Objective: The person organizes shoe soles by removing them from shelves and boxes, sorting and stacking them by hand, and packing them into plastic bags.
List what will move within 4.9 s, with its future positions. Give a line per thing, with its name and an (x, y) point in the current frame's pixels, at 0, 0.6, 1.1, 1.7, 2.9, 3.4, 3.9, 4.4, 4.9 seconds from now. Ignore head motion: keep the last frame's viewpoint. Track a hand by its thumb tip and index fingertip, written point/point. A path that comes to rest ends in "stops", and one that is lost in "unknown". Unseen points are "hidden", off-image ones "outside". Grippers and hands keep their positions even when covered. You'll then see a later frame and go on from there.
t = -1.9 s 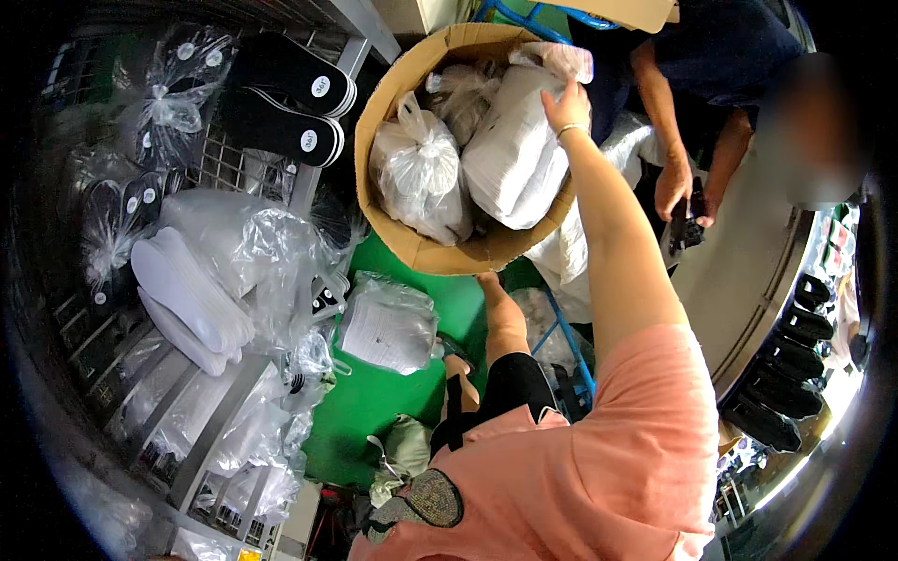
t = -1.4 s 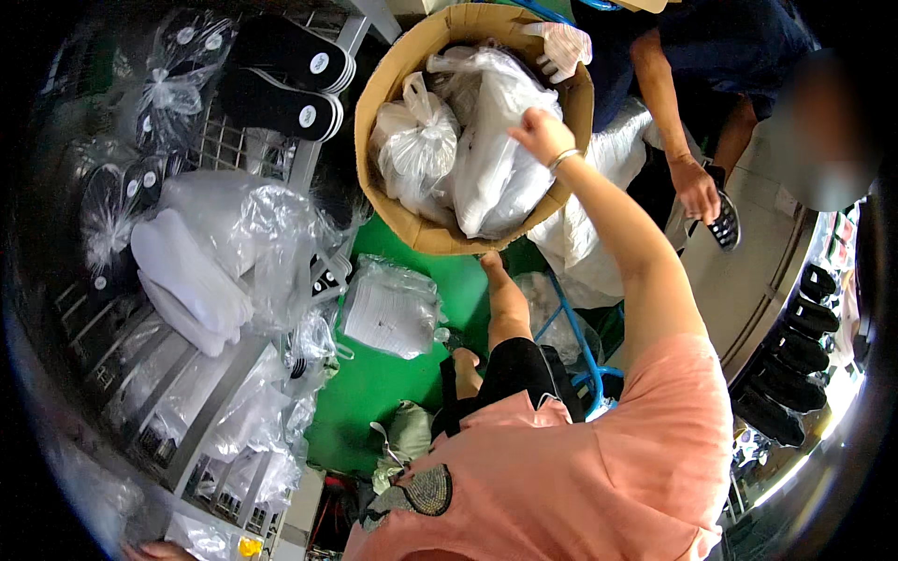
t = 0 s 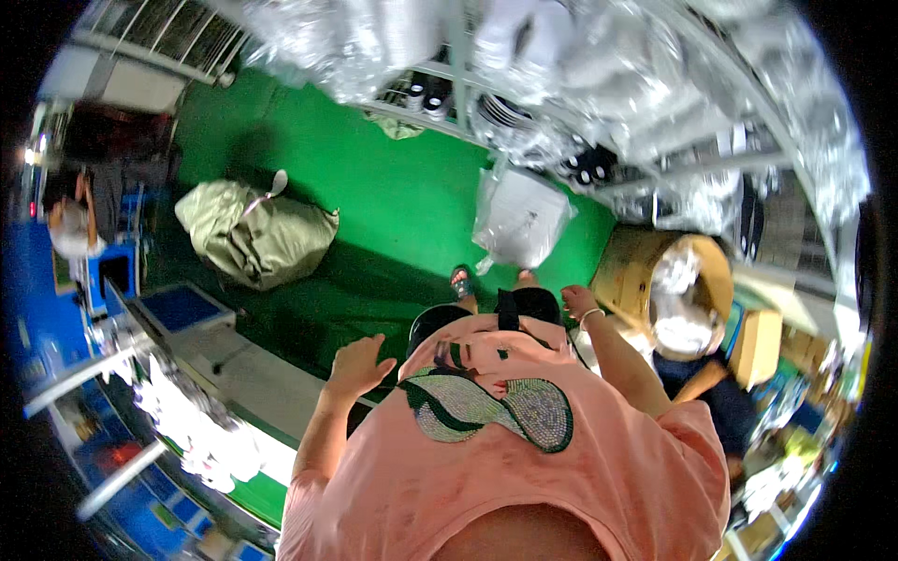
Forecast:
green woven sack: (260, 234) (260, 234) (260, 234) (260, 234) (231, 237) (215, 280) (219, 272) (227, 258) (236, 231)
left hand: (391, 360)/(379, 333) (421, 366)/(415, 350) (292, 301)/(298, 302) (231, 278)/(244, 278) (195, 227)/(197, 251) (150, 283)/(154, 282) (177, 274)/(179, 283) (183, 306)/(180, 308) (204, 263)/(205, 263)
right hand: (561, 290)/(559, 294) (556, 254)/(558, 250) (466, 192)/(471, 196) (293, 146)/(306, 139) (220, 231)/(227, 220) (213, 255)/(214, 247) (218, 280)/(223, 282) (226, 254)/(234, 244) (335, 261)/(340, 265)

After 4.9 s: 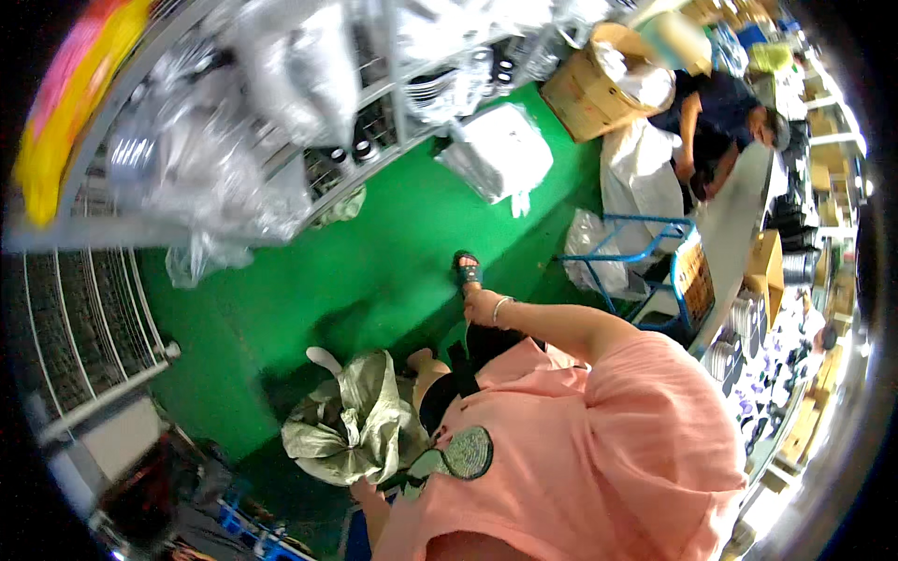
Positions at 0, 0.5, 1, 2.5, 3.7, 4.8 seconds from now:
large clear bag of white insoles: (647, 84) (647, 84) (647, 84) (646, 75) (703, 59) hidden
small knotted bag of white insoles: (610, 60) (610, 60) (610, 60) (600, 60) (614, 68) (618, 22)
left hand: (368, 473)/(367, 472) (372, 279)/(367, 279) (406, 158)/(406, 161) (602, 63)/(594, 56) (597, 85)/(593, 77) (599, 34)/(592, 32)
right hand: (469, 315)/(473, 313) (570, 248)/(565, 250) (606, 170)/(597, 176) (633, 94)/(632, 102) (730, 100)/(727, 97) outside

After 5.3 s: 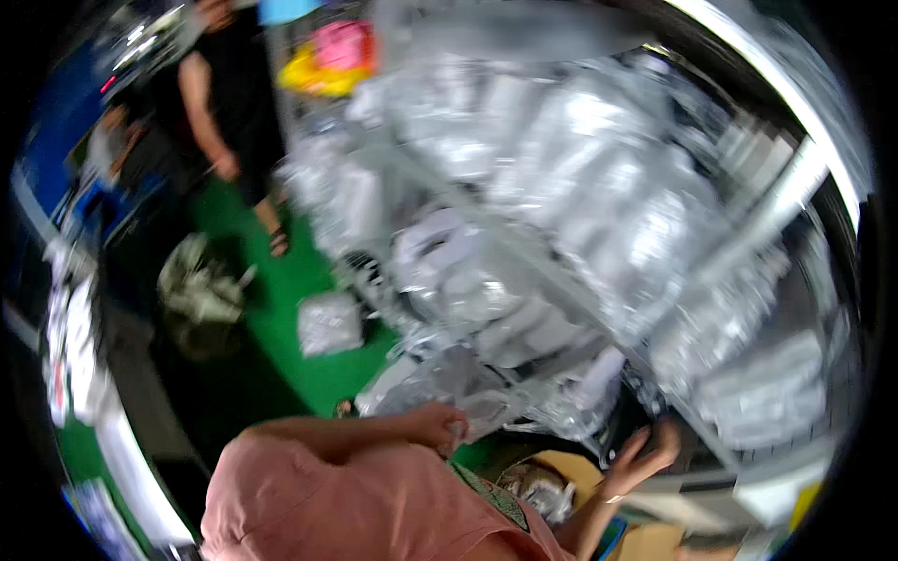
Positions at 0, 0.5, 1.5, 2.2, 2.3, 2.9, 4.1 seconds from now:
small knotted bag of white insoles: (428, 390) (343, 383) (259, 295) (263, 286) (261, 288) (303, 338) (246, 303)
left hand: (452, 442)/(463, 436) (362, 431)/(371, 415) (248, 311)/(255, 291) (210, 277)/(218, 272) (207, 279)/(216, 274) (209, 283)/(221, 280) (197, 293)/(193, 307)
right hand: (639, 430)/(662, 418) (372, 437)/(368, 401) (286, 331)/(297, 324) (241, 308)/(249, 306) (239, 311)/(245, 309) (318, 347)/(329, 356) (244, 302)/(250, 307)

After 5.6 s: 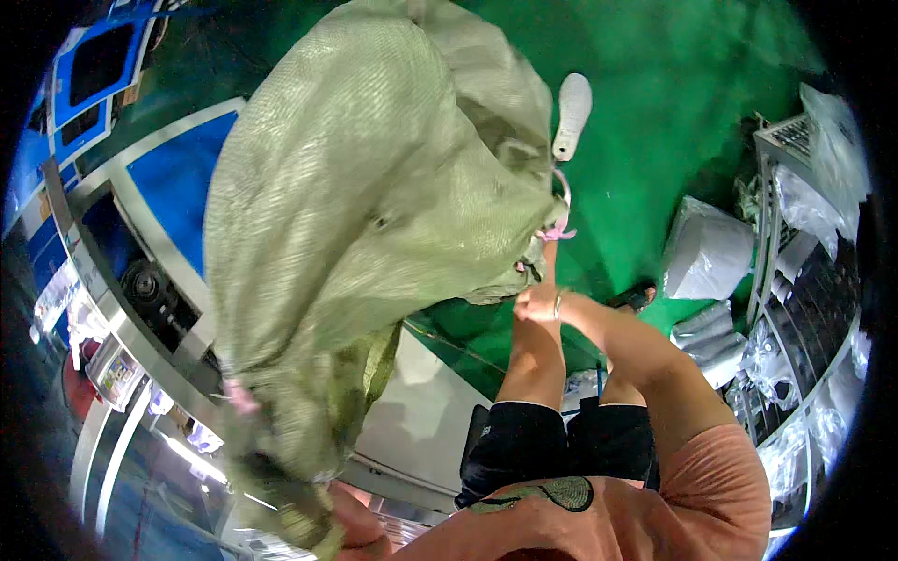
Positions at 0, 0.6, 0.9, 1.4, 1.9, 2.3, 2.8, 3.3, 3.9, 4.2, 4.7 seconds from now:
green woven sack: (379, 196) (421, 168) (510, 179) stops
square clear bag of stacked grey insoles: (707, 252) (707, 252) (707, 252) (680, 241) (651, 296) (651, 357) (660, 443) (667, 500) (697, 487) (697, 431) (697, 428)
left hand: (313, 449)/(308, 395) (344, 316)/(322, 293) (538, 350)/(525, 324) (556, 366)/(555, 348) (547, 347)/(544, 333) (493, 286)/(483, 285) (680, 344)/(675, 332) (757, 367)/(752, 363) (746, 388)/(741, 383) (718, 457)/(717, 448) (716, 438)/(715, 429)
right hand: (515, 316)/(523, 310) (643, 283)/(640, 287) (710, 266)/(715, 271) (711, 252)/(712, 252) (647, 322)/(648, 320) (629, 390)/(620, 385) (635, 460)/(628, 452) (631, 522)/(636, 513) (678, 493)/(683, 488) (691, 426)/(691, 424) (695, 427)/(689, 422)

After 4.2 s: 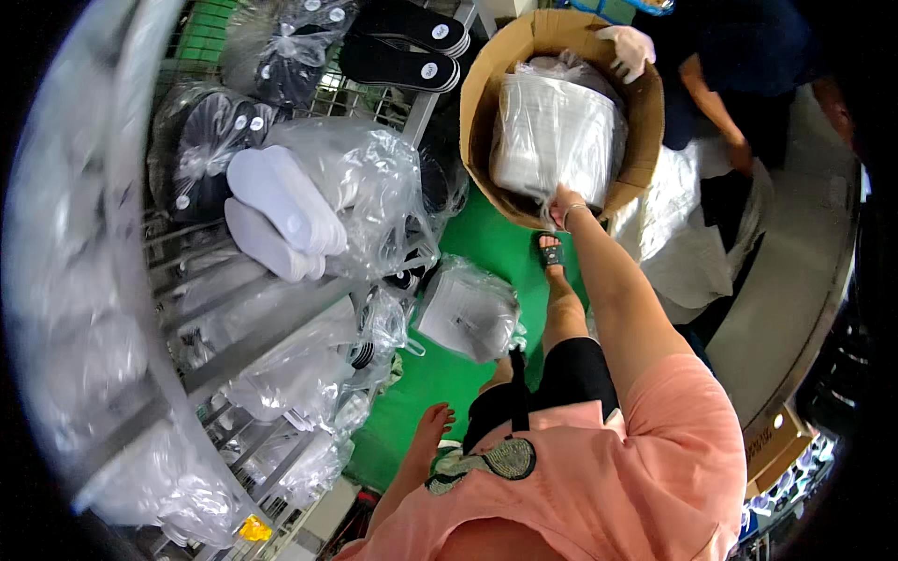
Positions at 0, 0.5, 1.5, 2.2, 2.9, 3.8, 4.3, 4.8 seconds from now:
square clear bag of stacked grey insoles: (556, 137) (550, 159) hidden hidden hidden hidden (520, 187) (520, 187)
open clear bag of black insoles marked 9.5: (379, 334) (379, 334) (366, 326) (371, 346) (377, 392) (430, 418) (440, 432) (452, 421)
knotted clear bag of black insoles: hidden hidden hidden (389, 319) (389, 319) (387, 319) (377, 340) (459, 435)
left hand: (445, 408)/(448, 405) (464, 337)/(466, 336) (366, 373)/(361, 387) (364, 399)/(368, 391) (365, 466)/(372, 471) (411, 512)/(418, 514) (435, 462)/(440, 464) (461, 425)/(467, 428)
right hand: (556, 184)/(551, 203) (540, 212)/(549, 222) (433, 350)/(446, 332) (382, 402)/(385, 393) (403, 496)/(399, 491) (387, 335)/(409, 327) (364, 373)/(366, 377) (487, 460)/(490, 462)

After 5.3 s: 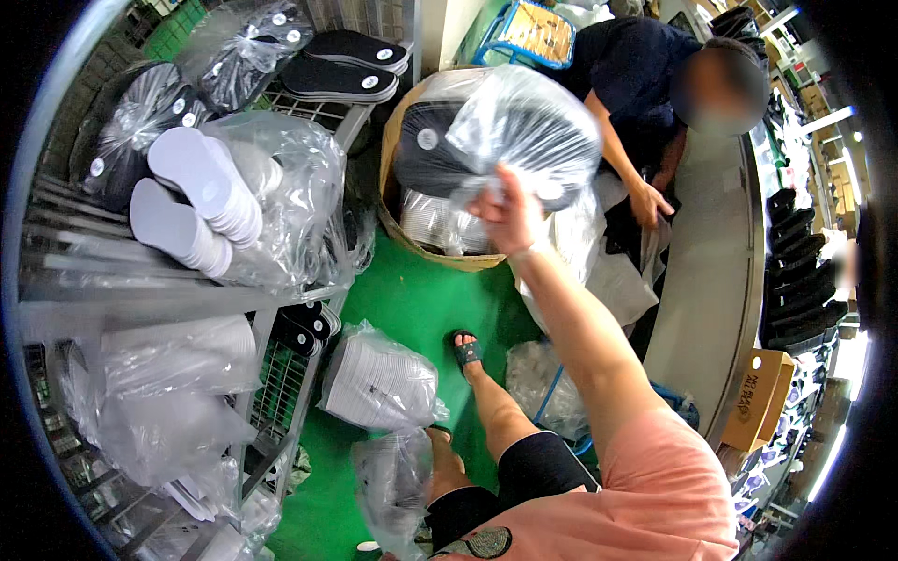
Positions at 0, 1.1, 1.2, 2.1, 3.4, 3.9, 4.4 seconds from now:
open clear bag of black insoles marked 9.5: (393, 484) (367, 472) (361, 467) (389, 398) (358, 423) (374, 418) (373, 423)
knotted clear bag of black insoles: (494, 143) (469, 213) stops
left hand: (401, 495)/(409, 499) (366, 559)/(374, 560) outside (358, 479)/(359, 473) (339, 481)/(323, 476) (378, 443)/(374, 426) (394, 461)/(379, 443)
right hand: (506, 168)/(492, 180) (410, 558)/(357, 542) (389, 546)/(350, 531) (465, 369)/(448, 369) (431, 389)/(416, 395) (432, 393)/(423, 399) (434, 391)/(424, 397)

